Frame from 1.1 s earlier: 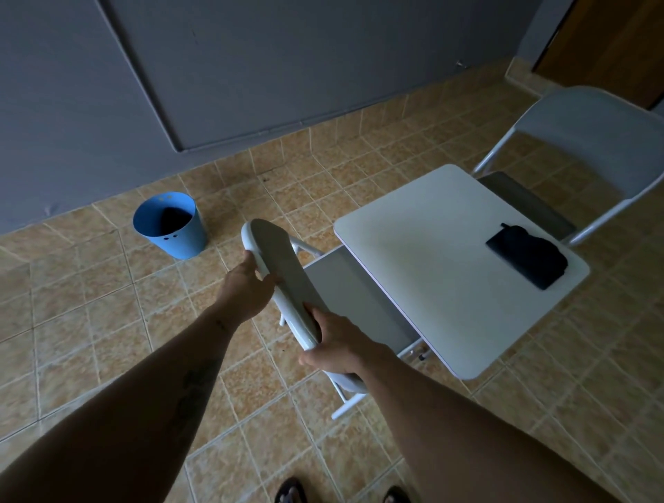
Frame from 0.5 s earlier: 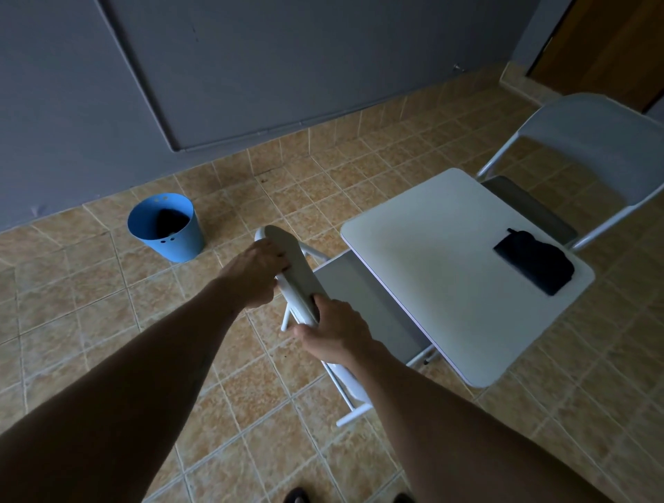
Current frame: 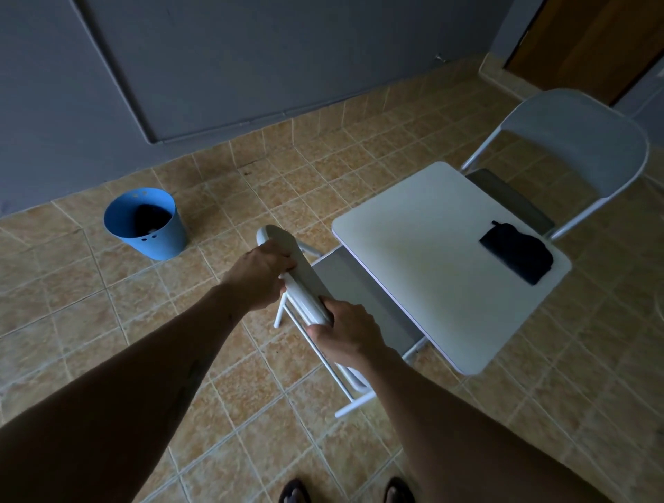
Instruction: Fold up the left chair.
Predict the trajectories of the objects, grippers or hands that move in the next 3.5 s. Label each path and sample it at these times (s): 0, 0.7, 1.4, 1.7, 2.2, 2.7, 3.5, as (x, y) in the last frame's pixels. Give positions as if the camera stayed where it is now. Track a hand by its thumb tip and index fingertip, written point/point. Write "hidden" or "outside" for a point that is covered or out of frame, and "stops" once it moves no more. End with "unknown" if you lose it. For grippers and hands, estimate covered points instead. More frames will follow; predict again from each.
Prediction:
left hand: (285, 283)/(296, 259) (291, 264)/(304, 247) outside outside outside outside/(645, 134) (653, 150)/(612, 153)
right hand: (310, 324)/(316, 310) (344, 316)/(358, 284) outside outside outside outside (622, 123)/(603, 108)

